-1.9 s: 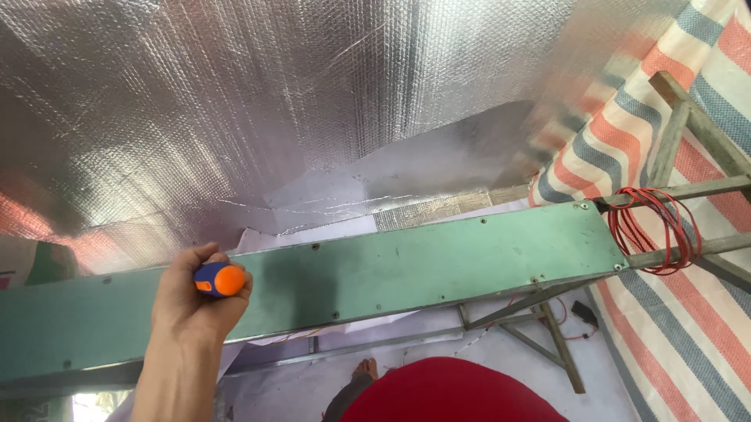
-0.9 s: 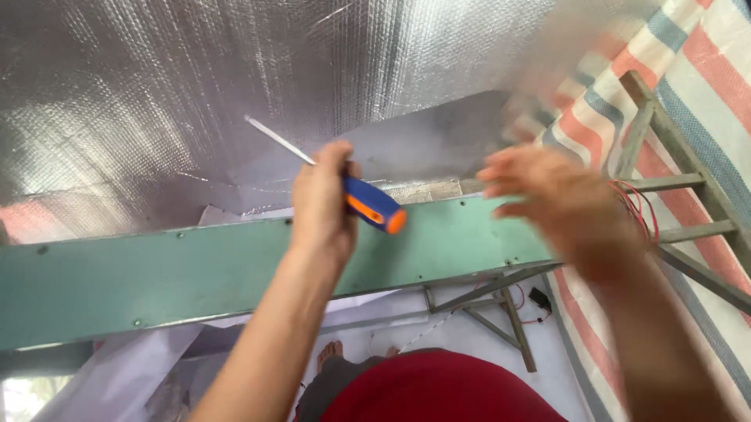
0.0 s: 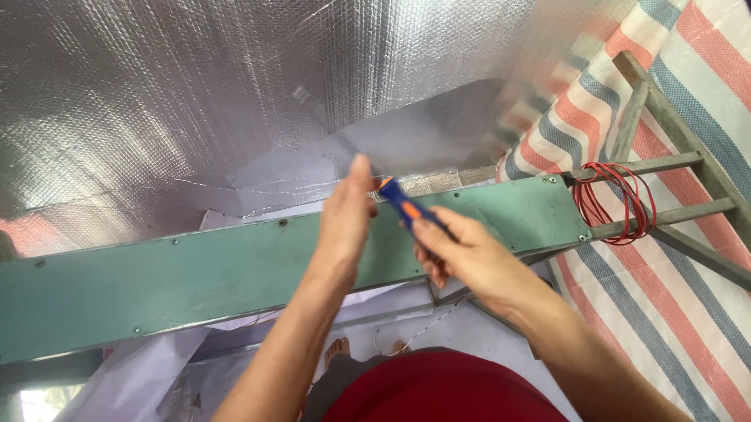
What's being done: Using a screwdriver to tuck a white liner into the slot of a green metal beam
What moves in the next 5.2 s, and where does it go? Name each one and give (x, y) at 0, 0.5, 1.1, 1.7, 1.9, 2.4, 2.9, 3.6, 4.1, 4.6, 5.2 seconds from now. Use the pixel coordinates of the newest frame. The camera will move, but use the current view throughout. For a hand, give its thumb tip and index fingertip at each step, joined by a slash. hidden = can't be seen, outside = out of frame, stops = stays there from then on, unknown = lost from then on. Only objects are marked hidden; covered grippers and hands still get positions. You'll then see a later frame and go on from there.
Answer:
blue and orange screwdriver: (404, 205) (467, 216) (460, 226) (521, 192) (497, 199) (456, 219) (453, 207) (325, 269) (339, 296) (372, 308) (349, 300)
left hand: (368, 159)/(384, 189) (334, 220)/(338, 221) (310, 255)/(284, 231) (337, 260)/(331, 249) (339, 268)/(337, 259) (309, 310)/(310, 282) (302, 312)/(304, 288) (180, 317)/(191, 288) (160, 268)/(178, 263) (231, 221)/(237, 214) (254, 207)/(257, 205)
right hand: (417, 221)/(405, 233) (446, 241)/(463, 225) (454, 238)/(464, 208) (496, 206)/(499, 198) (481, 219)/(482, 211) (455, 240)/(458, 218) (448, 220)/(452, 211) (324, 283)/(326, 271) (338, 313)/(338, 300) (374, 324)/(371, 312) (348, 315)/(349, 306)

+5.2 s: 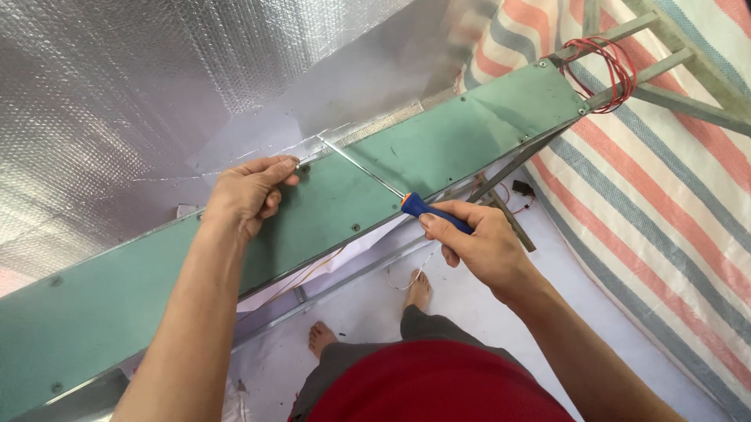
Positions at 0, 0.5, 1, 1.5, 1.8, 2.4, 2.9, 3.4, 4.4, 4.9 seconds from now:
blue and orange screwdriver: (421, 209) (421, 207) (418, 206) (414, 203) (411, 205) (408, 206) (408, 193) (445, 149) (359, 134) (363, 130)
left hand: (288, 161)/(287, 160) (287, 170)/(285, 169) (290, 175)/(288, 175) (293, 179)/(289, 181) (294, 182)/(289, 182) (294, 180)/(294, 177) (305, 185)/(303, 182) (306, 182)/(301, 174) stops
right hand: (427, 221)/(421, 216) (424, 218)/(419, 217) (423, 217)/(420, 214) (419, 215)/(415, 211) (417, 216)/(414, 211) (416, 216)/(409, 209) (422, 200)/(419, 181) (463, 117)/(462, 120) (366, 93)/(377, 108) (372, 89)/(382, 102)

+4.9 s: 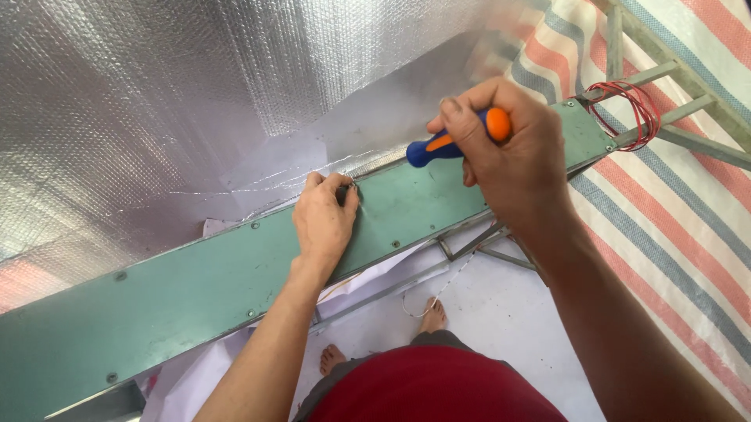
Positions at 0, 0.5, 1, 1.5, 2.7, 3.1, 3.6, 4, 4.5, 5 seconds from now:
blue and orange screwdriver: (432, 149) (432, 151) (419, 138) (398, 121) (384, 93) (380, 91) (384, 80) (384, 85) (375, 82) (394, 85)
right hand: (445, 113)/(451, 125) (448, 109)/(454, 124) (442, 112)/(445, 101) (396, 112)/(411, 75) (379, 92)/(405, 57) (370, 88)/(374, 62) (374, 93)/(374, 73) (368, 100)/(367, 74) (370, 105)/(370, 51) (373, 96)/(377, 74)

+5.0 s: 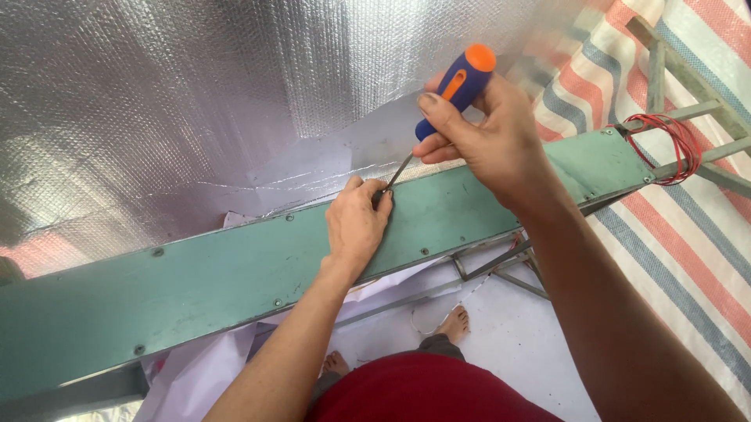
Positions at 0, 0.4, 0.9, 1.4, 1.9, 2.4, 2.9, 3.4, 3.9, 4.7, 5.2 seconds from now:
blue and orange screwdriver: (447, 98) (439, 100) (434, 97) (440, 95) (442, 96) (437, 97) (431, 104) (438, 110) (433, 115) (437, 110) (449, 105)
right hand: (427, 106)/(432, 87) (415, 116)/(428, 101) (424, 112)/(424, 87) (425, 114)/(432, 75) (425, 113)/(438, 90) (425, 115)/(423, 90) (416, 130)/(422, 105) (418, 133)/(426, 115) (418, 136)/(421, 121) (425, 132)/(428, 111) (420, 123)/(429, 111)

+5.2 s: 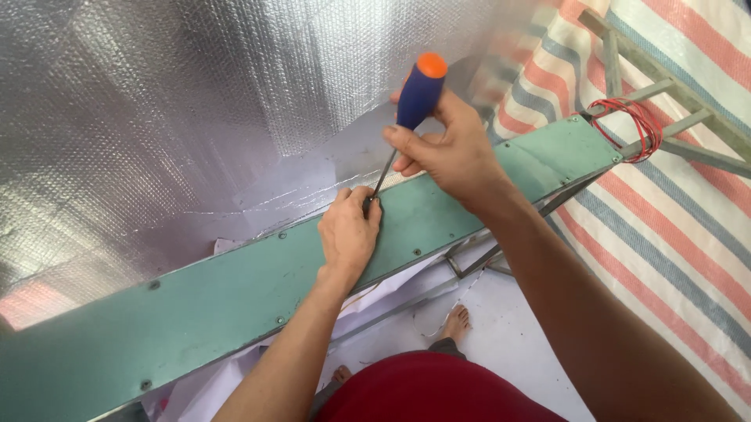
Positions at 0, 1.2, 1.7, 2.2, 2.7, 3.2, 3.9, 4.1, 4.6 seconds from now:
blue and orange screwdriver: (413, 108) (397, 112) (405, 104) (401, 105) (394, 102) (403, 112) (403, 109) (409, 115) (413, 110)
right hand: (389, 128)/(395, 116) (378, 132)/(379, 98) (391, 115)/(399, 82) (386, 118)/(404, 86) (385, 125)/(390, 81) (381, 131)/(383, 92) (389, 132)/(385, 101) (382, 133)/(392, 119) (384, 134)/(395, 118)

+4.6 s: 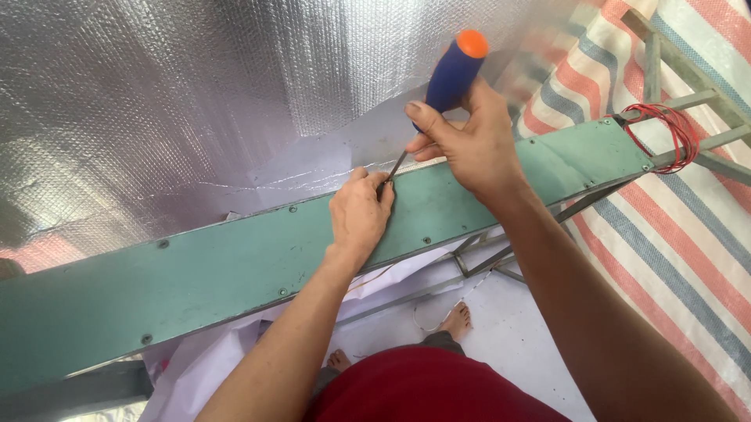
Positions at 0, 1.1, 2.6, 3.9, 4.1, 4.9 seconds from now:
blue and orange screwdriver: (444, 91) (411, 75) (425, 73) (405, 70) (421, 75) (411, 72)
right hand: (412, 114)/(424, 98) (391, 103)/(396, 78) (396, 92)/(412, 79) (394, 100)/(401, 83) (391, 105)/(405, 87) (391, 109)/(395, 88)

